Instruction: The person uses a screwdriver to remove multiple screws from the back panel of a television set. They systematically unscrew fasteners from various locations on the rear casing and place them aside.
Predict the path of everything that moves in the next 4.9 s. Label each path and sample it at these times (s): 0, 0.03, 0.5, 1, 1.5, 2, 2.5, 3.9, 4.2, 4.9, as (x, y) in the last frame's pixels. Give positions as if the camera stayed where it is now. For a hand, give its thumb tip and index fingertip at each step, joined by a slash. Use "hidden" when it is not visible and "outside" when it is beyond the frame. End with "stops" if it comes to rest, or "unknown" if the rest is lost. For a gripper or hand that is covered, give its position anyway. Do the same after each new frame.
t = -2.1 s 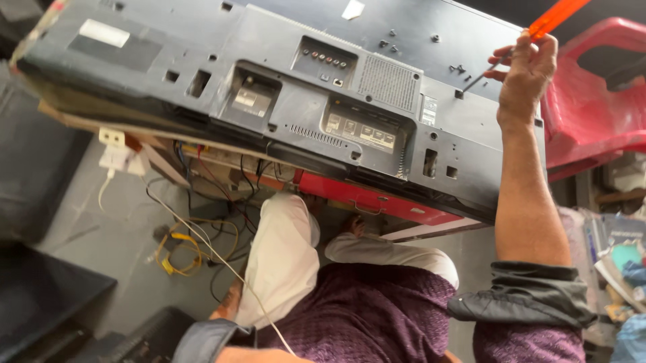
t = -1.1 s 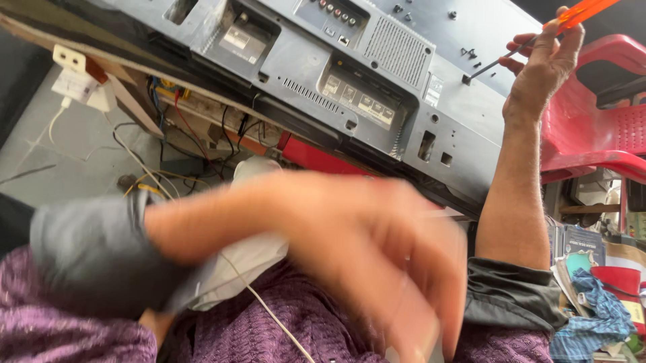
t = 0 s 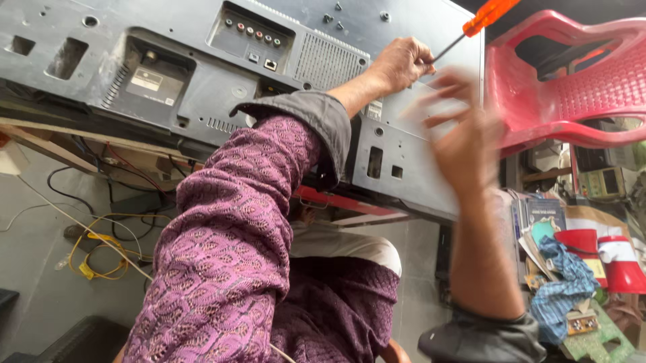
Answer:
orange-handled screwdriver: (470, 29) (471, 28) (458, 19) (457, 15) (461, 27) (470, 32) (477, 33) (470, 40) (508, 54) (611, 93)
left hand: (434, 69)/(434, 66) (433, 69)/(433, 66) (429, 61)/(431, 58) (427, 61)/(429, 62) (424, 67)/(426, 68) (427, 72)/(429, 74) (431, 73)/(430, 77) (442, 69)/(439, 65) (464, 120)/(462, 105) (464, 124)/(465, 126)
right hand: (408, 111)/(438, 79) (379, 146)/(408, 101) (323, 218)/(317, 184) outside (514, 192)/(509, 193) outside unknown

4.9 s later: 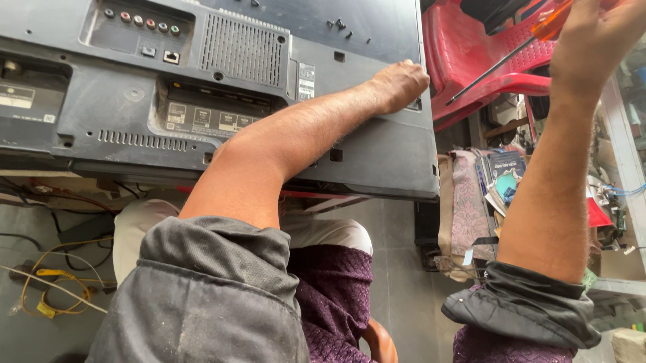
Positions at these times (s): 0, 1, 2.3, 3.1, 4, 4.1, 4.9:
orange-handled screwdriver: (540, 34) (547, 32) outside outside outside outside outside
left hand: (410, 88)/(412, 91) (429, 93)/(424, 88) outside outside outside outside outside/(231, 6)
right hand: outside outside/(571, 12) outside outside outside outside outside

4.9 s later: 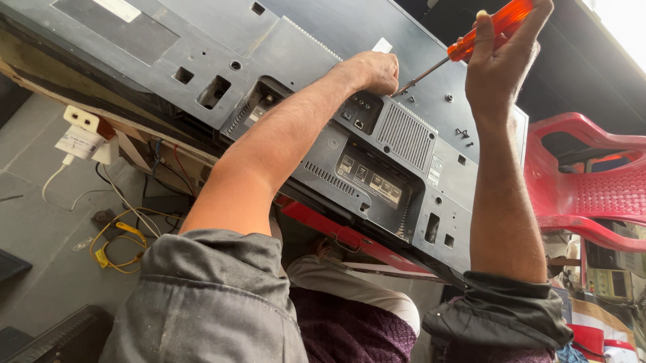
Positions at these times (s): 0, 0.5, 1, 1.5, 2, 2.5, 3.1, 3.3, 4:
left hand: (381, 88)/(384, 96) (386, 91)/(385, 98) (386, 89)/(385, 96) (385, 88)/(387, 97) (396, 86)/(402, 91) (407, 96)/(404, 92) stops
right hand: (486, 22)/outside (478, 23)/outside (478, 11)/outside (486, 3)/outside outside stops

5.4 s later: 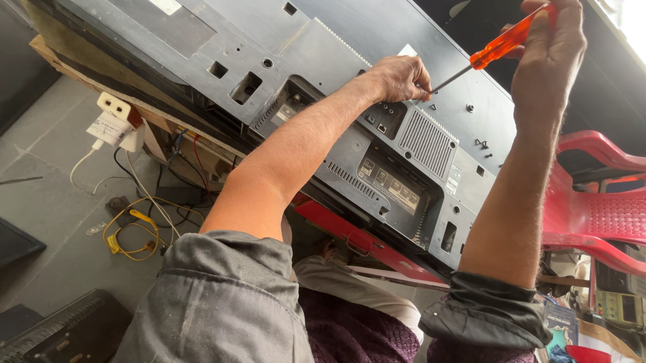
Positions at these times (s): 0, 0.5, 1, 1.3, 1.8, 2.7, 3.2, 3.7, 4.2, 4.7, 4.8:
right hand: (544, 14)/(532, 6) (534, 6)/outside (538, 10)/outside (539, 0)/outside (539, 17)/outside (524, 13)/(519, 36) (518, 3)/(512, 30) (523, 1)/(517, 12) (522, 1)/(512, 18) (526, 4)/(512, 16) (518, 8)/(513, 21)

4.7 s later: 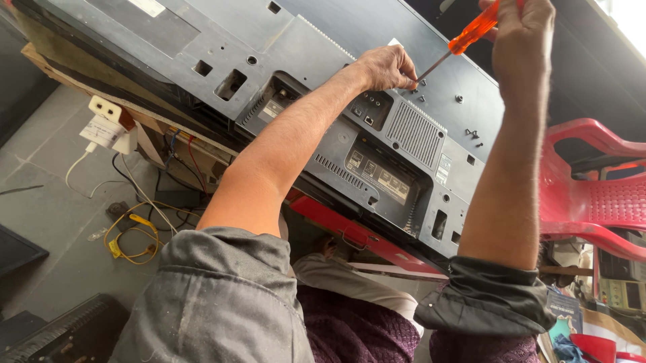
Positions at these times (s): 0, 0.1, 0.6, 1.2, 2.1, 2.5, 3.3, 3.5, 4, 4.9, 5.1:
orange-handled screwdriver: (456, 46) (457, 46) (455, 46) (455, 47) (463, 43) (470, 45) (467, 43) (466, 45) (464, 45) outside outside
left hand: (413, 90)/(416, 86) (414, 91)/(416, 86) (414, 93)/(415, 87) (419, 62)/(425, 63) outside outside outside outside outside outside outside
right hand: outside/(493, 3) outside/(495, 8) outside/(494, 5) outside/(485, 4) (499, 1)/outside (507, 7)/(503, 6) outside (501, 2)/outside (482, 13)/(487, 7) outside outside

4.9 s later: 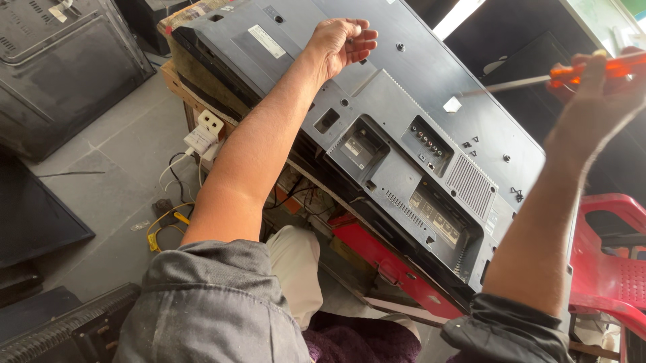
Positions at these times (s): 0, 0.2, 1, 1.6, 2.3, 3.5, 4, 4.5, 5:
orange-handled screwdriver: (556, 78) (521, 56) (483, 24) (481, 24) (465, 21) (423, 10) (419, 7) stops
left hand: (355, 31)/(366, 24) (359, 21)/(366, 24) (378, 17)/(381, 25) (380, 16)/(383, 28) (377, 27)/(385, 44) (376, 55)/(378, 54) (379, 54)/(377, 55) (374, 48)/(376, 54) (378, 53)/(377, 55)
right hand: (597, 58)/(627, 48) (561, 42)/(593, 31) (520, 13)/(552, 2) (517, 12)/(550, 0) (492, 18)/outside outside outside outside outside

